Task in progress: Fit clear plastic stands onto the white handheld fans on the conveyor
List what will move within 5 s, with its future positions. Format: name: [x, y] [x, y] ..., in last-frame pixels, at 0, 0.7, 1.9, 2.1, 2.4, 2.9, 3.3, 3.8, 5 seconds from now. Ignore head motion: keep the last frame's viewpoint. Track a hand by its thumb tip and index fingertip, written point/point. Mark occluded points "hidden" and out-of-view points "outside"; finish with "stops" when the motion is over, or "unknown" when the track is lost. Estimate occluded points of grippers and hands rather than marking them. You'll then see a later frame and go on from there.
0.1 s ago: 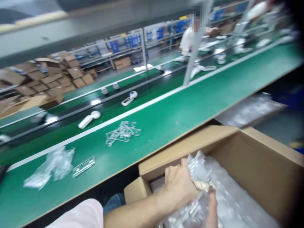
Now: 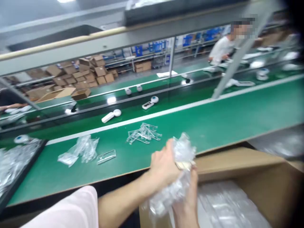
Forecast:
bunch of bagged clear stands: [175, 177] [74, 159] [83, 156] [82, 156] [80, 155] [81, 158] [72, 155] [70, 150] [70, 150]
bunch of thin clear plastic bags: hidden hidden hidden hidden hidden [57, 145] [36, 148] [26, 141] hidden
left hand: [190, 167]/[173, 144] [64, 141]/[63, 141] [42, 145]/[46, 145] [46, 149]/[50, 147] [41, 153]/[47, 151] [50, 147]/[52, 150] [28, 145]/[33, 144] [10, 128]/[13, 128] unknown
right hand: [189, 164]/[171, 157] [66, 145]/[71, 141] [72, 152]/[70, 152] [72, 148]/[70, 150] [64, 145]/[63, 145] [61, 145]/[60, 147] [40, 141]/[41, 143] [20, 133]/[30, 130] [19, 173]/[19, 174]

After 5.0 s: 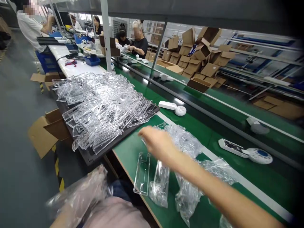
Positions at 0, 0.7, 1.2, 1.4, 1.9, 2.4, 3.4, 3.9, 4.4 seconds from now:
white handheld fan: [172, 108] [172, 108] [172, 108] [184, 108] [230, 111] [269, 132] [250, 156] [230, 135] [230, 135]
white handheld fan: [246, 152] [246, 152] [246, 152] [246, 152] [246, 152] [219, 133] [190, 112] [188, 109] [258, 138]
clear plastic stand: [154, 130] [200, 120] [303, 227] outside [257, 143] [247, 142] [257, 164] [211, 122] [211, 122]
right hand: [142, 142]/[138, 139] [199, 121]/[196, 109] [303, 227]/outside outside/[300, 219] [269, 154]/[275, 140] [251, 148]/[274, 135] [277, 162]/[276, 165] [199, 187]/[188, 177] [287, 157]/[272, 145]

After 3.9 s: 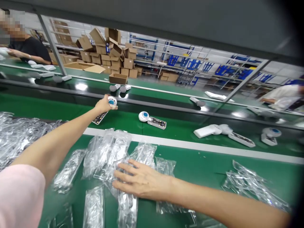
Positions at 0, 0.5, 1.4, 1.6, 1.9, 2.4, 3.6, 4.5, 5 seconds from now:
white handheld fan: [105, 109] [133, 119] [141, 99] [122, 95] [105, 94] [85, 110] hidden hidden hidden
white handheld fan: [208, 131] [208, 131] [208, 131] [208, 131] [208, 131] [208, 131] [231, 124] [267, 156] [146, 115]
clear plastic stand: hidden [152, 129] [144, 110] [133, 107] [121, 106] [89, 116] hidden hidden hidden
clear plastic stand: hidden hidden hidden hidden hidden hidden [202, 132] [243, 162] [142, 119]
left hand: [118, 108]/[112, 97] [140, 95]/[137, 99] [150, 87]/[144, 91] [137, 90]/[134, 95] [121, 91]/[117, 91] [94, 97]/[91, 102] [206, 108]/[196, 109] [233, 147]/[212, 136] [151, 110]/[141, 109]
right hand: [125, 190]/[116, 186] [154, 122]/[151, 115] [143, 124]/[152, 104] [138, 107]/[139, 99] [132, 94]/[125, 104] [105, 156]/[115, 137] [188, 127]/[192, 121] [224, 141]/[202, 146] [240, 169]/[245, 177]

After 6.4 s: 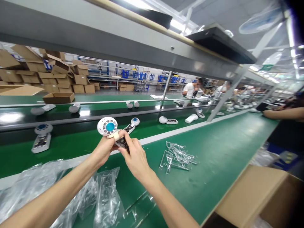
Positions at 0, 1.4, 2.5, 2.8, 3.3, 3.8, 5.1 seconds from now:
bunch of thin clear plastic bags: hidden hidden hidden [104, 185] [94, 182] [97, 159] [98, 186]
white handheld fan: [114, 133] outside stops
white handheld fan: [132, 125] [119, 129] [118, 125] [102, 126] outside stops
clear plastic stand: [122, 142] outside stops
clear plastic stand: hidden [147, 134] [127, 135] [106, 135] outside stops
left hand: [126, 130]/[125, 131] [131, 122]/[127, 122] [130, 122]/[126, 121] [110, 120]/[107, 124] [78, 163]/[79, 164] [80, 136]/[76, 140] [55, 171]/[57, 173]
right hand: [124, 142]/[126, 130] [149, 132]/[146, 130] [136, 124]/[128, 132] [111, 161]/[117, 157] [106, 168]/[102, 169] [105, 155]/[108, 154] [102, 154]/[107, 156]

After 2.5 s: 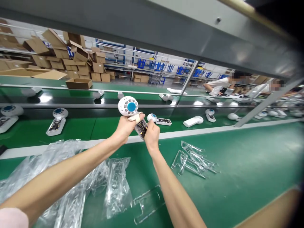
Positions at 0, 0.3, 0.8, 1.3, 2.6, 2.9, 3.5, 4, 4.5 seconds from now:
bunch of thin clear plastic bags: hidden [114, 172] [105, 168] [110, 147] [112, 179] outside hidden hidden hidden
white handheld fan: [134, 115] [116, 115] outside stops
white handheld fan: [159, 120] [159, 120] [159, 120] [159, 120] [159, 120] [159, 120] [159, 120] [98, 121] [89, 118]
clear plastic stand: [142, 128] [119, 124] [16, 127] stops
clear plastic stand: hidden hidden hidden hidden hidden outside [96, 184] [100, 122] [94, 121]
left hand: [147, 114]/[142, 113] [124, 110]/[121, 113] [92, 146]/[93, 148] [96, 122]/[91, 125] [70, 157]/[72, 159] outside unknown
right hand: [151, 117]/[141, 124] [122, 150]/[128, 147] [117, 157]/[114, 157] [119, 145]/[122, 145] [117, 146]/[122, 148] [25, 161]/[17, 156] [110, 175]/[105, 178] [99, 124]/[102, 117] [93, 122]/[94, 116]

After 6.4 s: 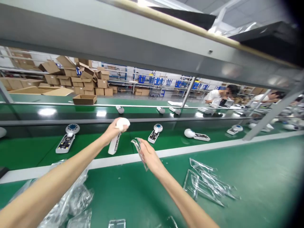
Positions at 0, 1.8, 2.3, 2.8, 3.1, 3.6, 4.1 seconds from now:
white handheld fan: [118, 135] [106, 132] [71, 138] stops
white handheld fan: [155, 133] [155, 133] [143, 134] [127, 135] [122, 141] [121, 131] [112, 133]
clear plastic stand: [141, 153] [106, 138] [69, 143] stops
clear plastic stand: [167, 223] outside [153, 186] [130, 140] [128, 146] [132, 139] [119, 139]
left hand: [128, 128]/[126, 122] [112, 123]/[107, 125] unknown
right hand: [140, 143]/[136, 138] outside/[152, 227] [155, 188]/[151, 173] [127, 145]/[134, 133] [125, 152]/[132, 137] [134, 136]/[134, 130] [117, 139]/[117, 141]

